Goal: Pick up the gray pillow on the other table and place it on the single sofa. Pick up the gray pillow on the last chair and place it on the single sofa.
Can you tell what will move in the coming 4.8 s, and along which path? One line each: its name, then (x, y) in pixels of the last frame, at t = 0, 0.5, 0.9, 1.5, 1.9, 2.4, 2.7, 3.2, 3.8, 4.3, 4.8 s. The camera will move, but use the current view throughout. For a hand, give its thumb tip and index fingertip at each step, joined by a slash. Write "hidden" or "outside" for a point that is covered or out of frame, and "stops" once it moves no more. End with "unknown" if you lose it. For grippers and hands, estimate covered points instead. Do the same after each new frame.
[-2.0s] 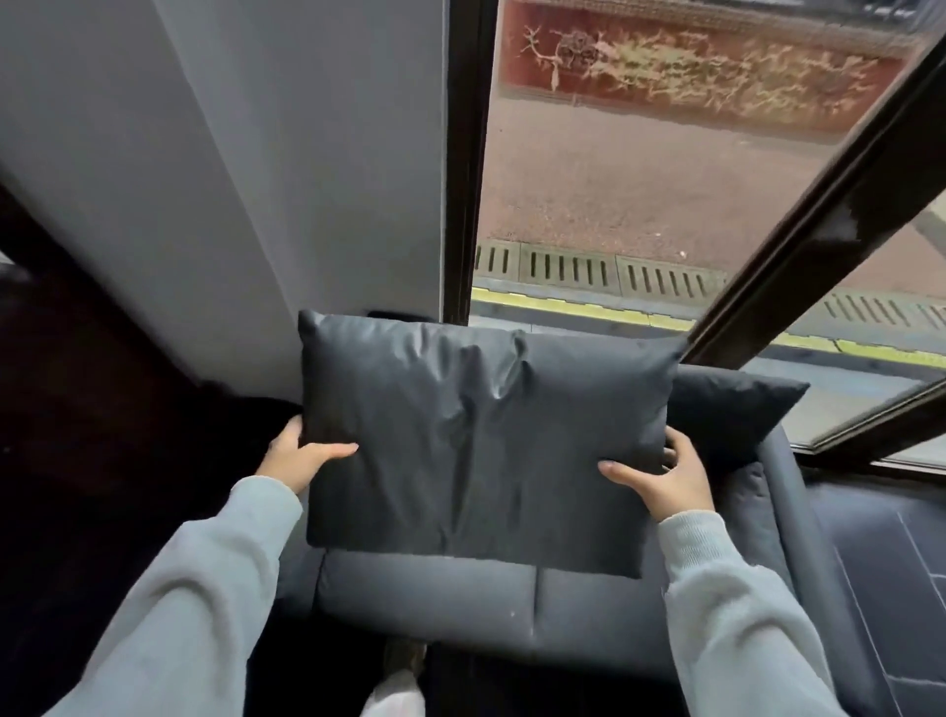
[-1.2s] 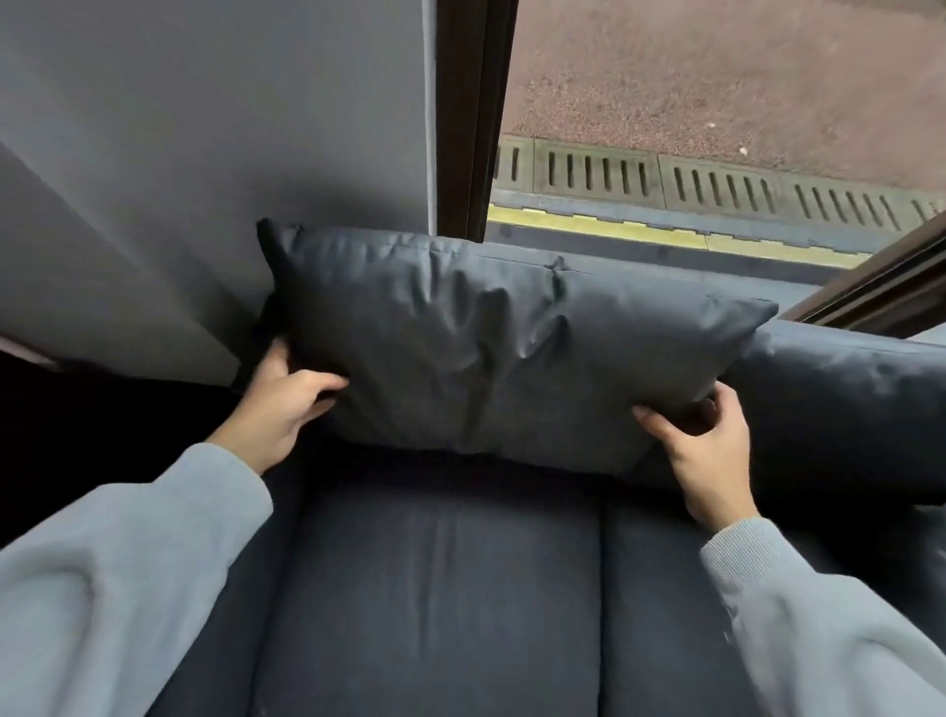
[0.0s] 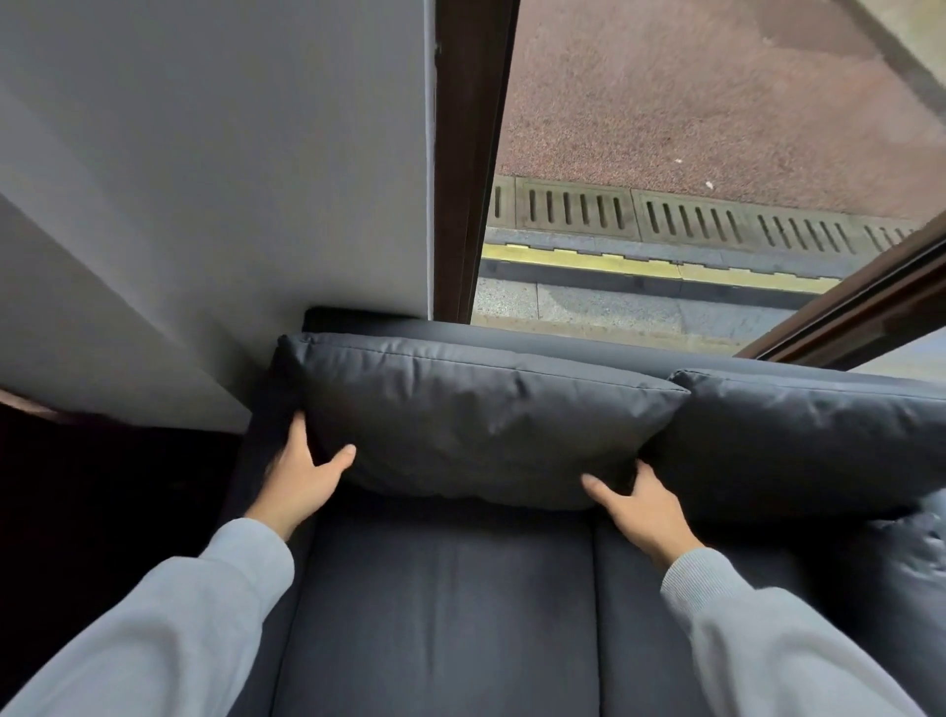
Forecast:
large dark gray cushion: (476, 420) (478, 385) stops
left hand: (353, 445)/(299, 408) (416, 645)/(302, 523) unknown
right hand: (582, 479)/(621, 464) (578, 602)/(600, 448) unknown

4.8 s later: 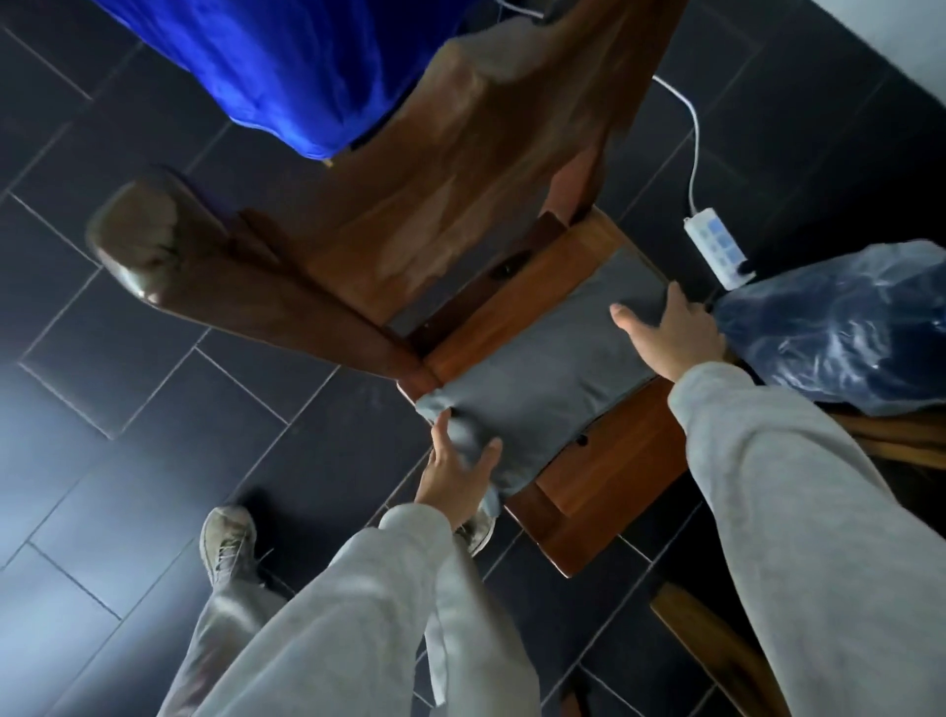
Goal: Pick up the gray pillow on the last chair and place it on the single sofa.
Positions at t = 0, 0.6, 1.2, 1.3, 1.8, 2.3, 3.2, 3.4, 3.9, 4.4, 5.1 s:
small oblong gray pillow: (544, 377) (415, 455) outside outside hidden hidden hidden hidden hidden hidden outside
left hand: (498, 446)/(462, 417) (318, 472)/(270, 445) outside outside unknown
right hand: (614, 306)/(677, 285) (476, 414)/(557, 399) outside outside unknown

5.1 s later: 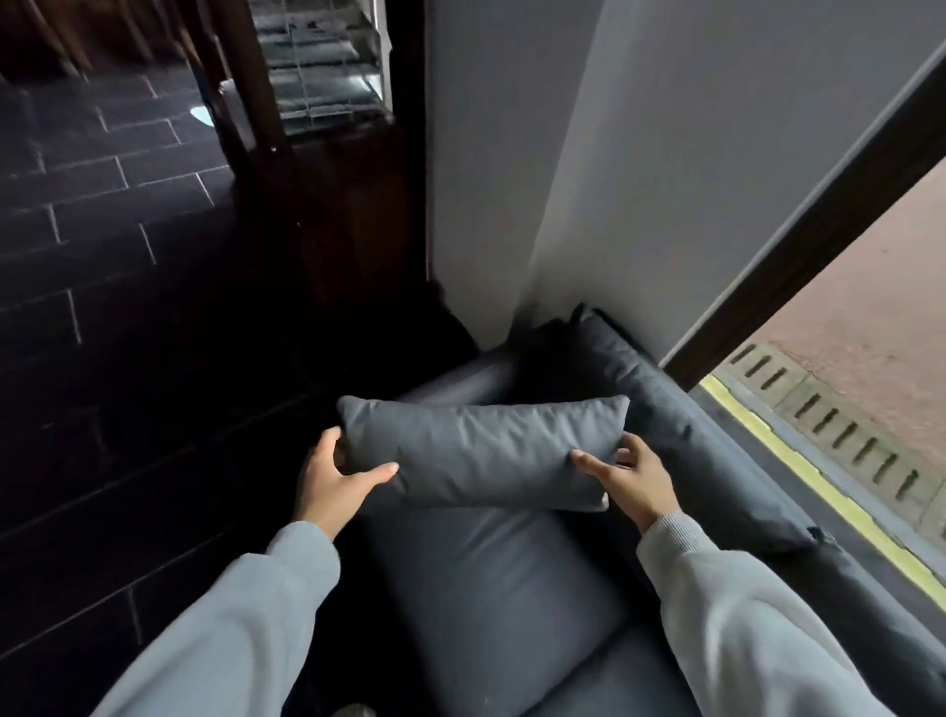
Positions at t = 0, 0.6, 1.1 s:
small oblong gray pillow: (485, 454) (445, 448) (449, 451)
left hand: (398, 465)/(352, 429) (388, 485)/(367, 480) (394, 482)/(378, 483)
right hand: (568, 453)/(598, 436) (496, 432)/(512, 410) (489, 415)/(514, 405)

